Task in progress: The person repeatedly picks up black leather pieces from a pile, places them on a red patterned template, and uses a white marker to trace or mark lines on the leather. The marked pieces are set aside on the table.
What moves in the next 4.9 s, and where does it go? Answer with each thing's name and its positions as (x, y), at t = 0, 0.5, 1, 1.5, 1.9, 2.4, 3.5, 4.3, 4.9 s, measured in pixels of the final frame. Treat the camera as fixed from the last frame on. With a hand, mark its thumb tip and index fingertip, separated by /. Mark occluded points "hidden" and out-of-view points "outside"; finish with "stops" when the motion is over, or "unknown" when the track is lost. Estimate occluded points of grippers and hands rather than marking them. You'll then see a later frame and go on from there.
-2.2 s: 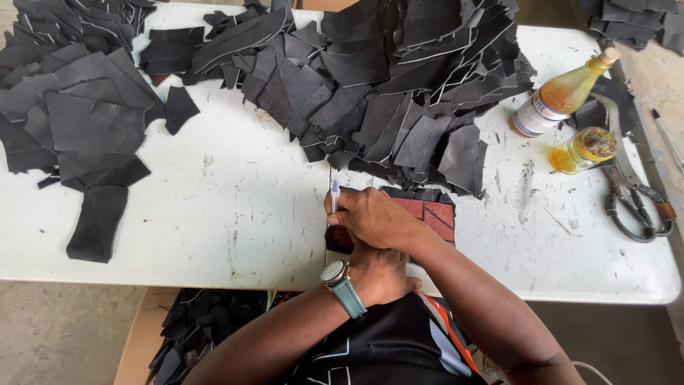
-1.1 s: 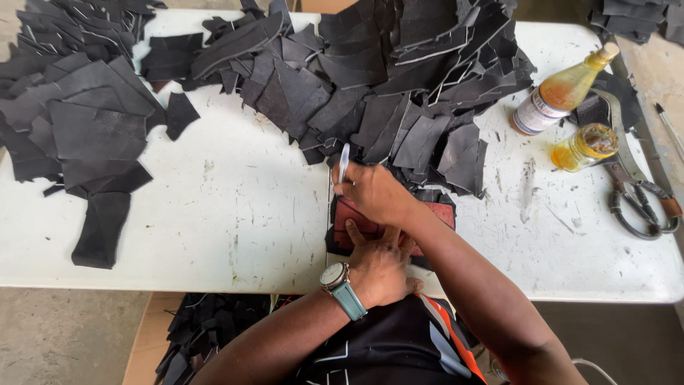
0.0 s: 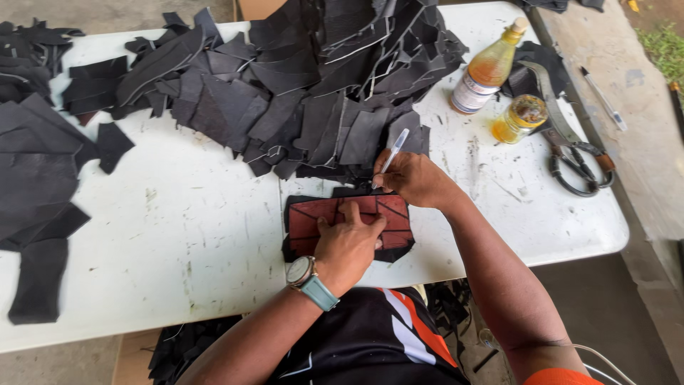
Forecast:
white marker pen: (393, 153) (404, 154) (298, 157) (333, 151) (435, 271) hidden (302, 156) (411, 157) (406, 149)
left hand: (377, 240)/(378, 217) (373, 244)/(382, 212) (372, 248)/(383, 224) (367, 247)/(382, 211) (387, 242)/(393, 208) (386, 242)/(392, 207) (372, 244)/(378, 220) (383, 238)/(383, 212) (385, 238)/(390, 205)
right hand: (377, 180)/(382, 177) (397, 181)/(402, 174) (290, 186)/(293, 182) (327, 179)/(329, 174) (382, 244)/(369, 221) outside (292, 185)/(293, 180) (396, 178)/(400, 174) (392, 178)/(397, 173)

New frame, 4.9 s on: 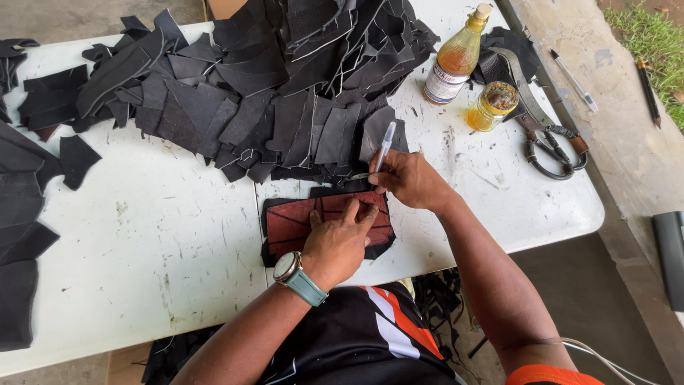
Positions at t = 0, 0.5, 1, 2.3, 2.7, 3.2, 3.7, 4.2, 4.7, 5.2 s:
white marker pen: (384, 149) (290, 167) (263, 162) (379, 151) (393, 155) (405, 164) (410, 169) (415, 192) (412, 203) (405, 163)
left hand: (368, 240)/(372, 206) (359, 244)/(368, 211) (360, 241)/(366, 226) (364, 241)/(369, 206) (366, 240)/(370, 205) (371, 241)/(372, 208) (367, 239)/(372, 210) stops
right hand: (371, 179)/(376, 173) (292, 192)/(291, 185) (261, 197)/(263, 192) (368, 180)/(374, 178) (382, 178)/(385, 175) (393, 185)/(397, 180) (393, 189)/(395, 188) (398, 214)/(400, 210) (397, 226)/(400, 222) (390, 187)/(395, 184)

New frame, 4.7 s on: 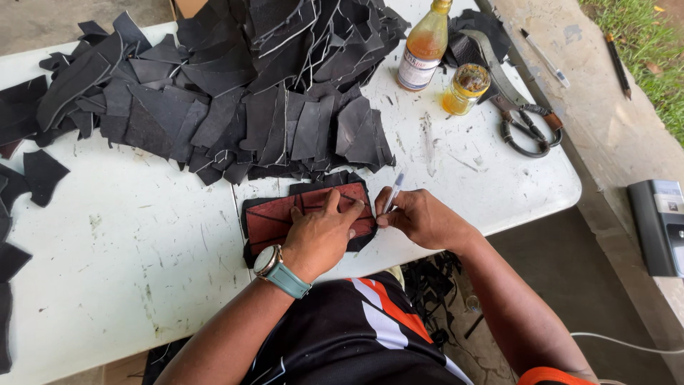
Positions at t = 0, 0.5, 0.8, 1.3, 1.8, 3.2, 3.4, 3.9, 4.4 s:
white marker pen: (391, 195) (382, 155) (387, 177) (399, 198) (400, 199) (382, 203) (386, 204) (386, 200) (394, 199)
right hand: (377, 219)/(380, 215) (369, 180)/(374, 176) (376, 196)/(376, 189) (385, 219)/(380, 215) (378, 219)/(382, 215) (373, 222)/(374, 216) (372, 223)/(375, 219) (371, 223)/(374, 218) (378, 220)/(380, 215)

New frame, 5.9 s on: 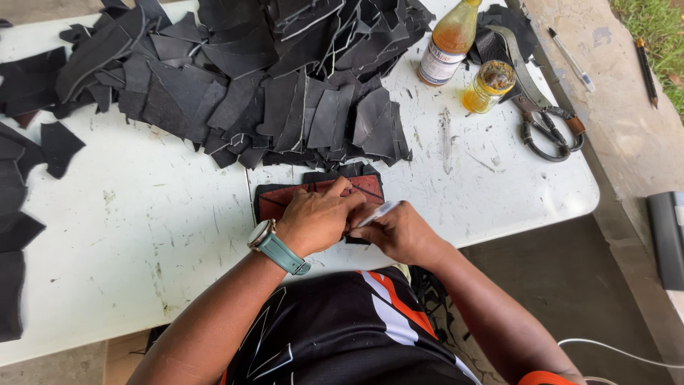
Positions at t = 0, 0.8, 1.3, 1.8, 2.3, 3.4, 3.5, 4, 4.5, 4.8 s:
white marker pen: (376, 215) (338, 228) (381, 214) (388, 198) (347, 232) (325, 235) (352, 224) (398, 215) (324, 242) (303, 250)
left hand: (345, 221)/(354, 206) (313, 230)/(354, 206) (309, 239)/(347, 207) (309, 235)/(335, 214) (285, 229)/(339, 216) (282, 237)/(333, 217) (279, 230)/(332, 215) (280, 229)/(336, 214) (286, 238)/(337, 218) (300, 235)/(340, 217)
right hand: (360, 233)/(357, 226) (319, 246)/(317, 239) (357, 233)/(356, 229) (376, 218)/(381, 212) (327, 251)/(330, 246) (302, 253)/(307, 242) (330, 243)/(336, 236) (369, 234)/(376, 227) (298, 257)/(297, 247) (282, 264)/(279, 252)

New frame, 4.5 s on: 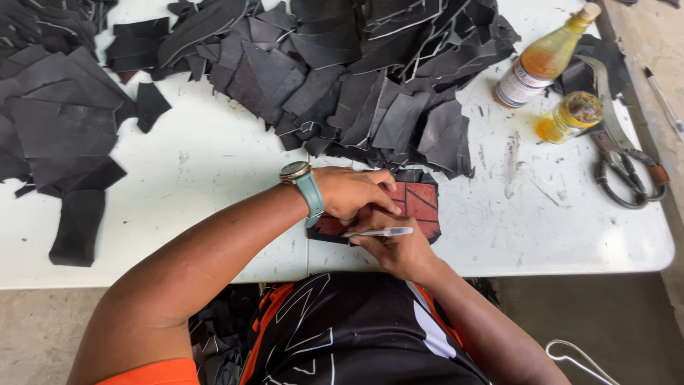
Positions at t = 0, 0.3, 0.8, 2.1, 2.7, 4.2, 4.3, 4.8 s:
white marker pen: (381, 232) (360, 235) (423, 158) (320, 193) (322, 193) (463, 141) (469, 140) (421, 175)
left hand: (343, 222)/(394, 213) (356, 223)/(397, 213) (386, 234)/(390, 218) (412, 264)/(397, 224) (413, 266)/(395, 229) (403, 255)/(390, 206) (396, 249)/(385, 204) (319, 208)/(313, 181)
right hand: (354, 241)/(354, 232) (338, 245)/(336, 233) (385, 170)/(384, 163) (311, 219)/(316, 211) (311, 216)/(314, 209) (440, 162)/(440, 163) (449, 161)/(449, 151) (407, 216)/(440, 173)

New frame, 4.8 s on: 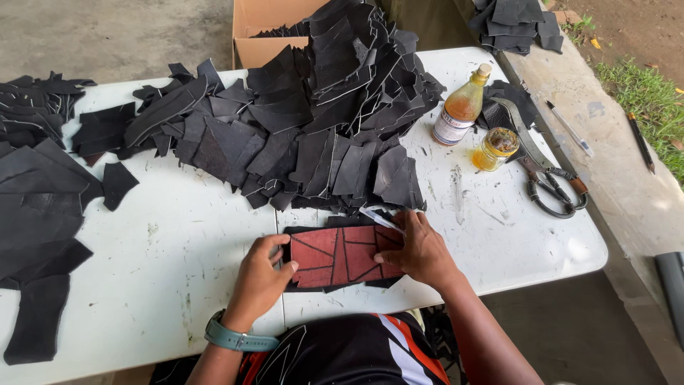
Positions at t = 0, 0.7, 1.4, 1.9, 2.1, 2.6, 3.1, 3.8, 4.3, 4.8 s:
white marker pen: (382, 220) (468, 210) (414, 211) (406, 185) (397, 65) (438, 187) (445, 206) (339, 231) (309, 206) (313, 206)
red patterned template: (347, 256) (407, 240) (460, 232) stops
black leather patchwork panel: (345, 255) (316, 248) (334, 236) (296, 186) (289, 45) (286, 74) stops
black leather scrap: hidden hidden hidden hidden hidden hidden hidden (317, 160) (311, 151) (223, 162)
left hand: (293, 264)/(285, 239) (282, 242)/(290, 229) (256, 211)/(287, 207) (187, 198)/(230, 181) (191, 201)/(235, 184) (268, 223)/(277, 214) (246, 208)/(240, 197) (330, 187)/(310, 160) (300, 169)/(297, 170) (183, 179)/(189, 182)
right hand: (375, 259)/(397, 215) (449, 223)/(449, 219) (391, 237)/(384, 219) (367, 194)/(361, 188) (350, 72)/(350, 81) (410, 197)/(434, 172) (419, 216)/(436, 195) (347, 217)/(338, 197) (333, 197)/(320, 165) (339, 192)/(317, 158)

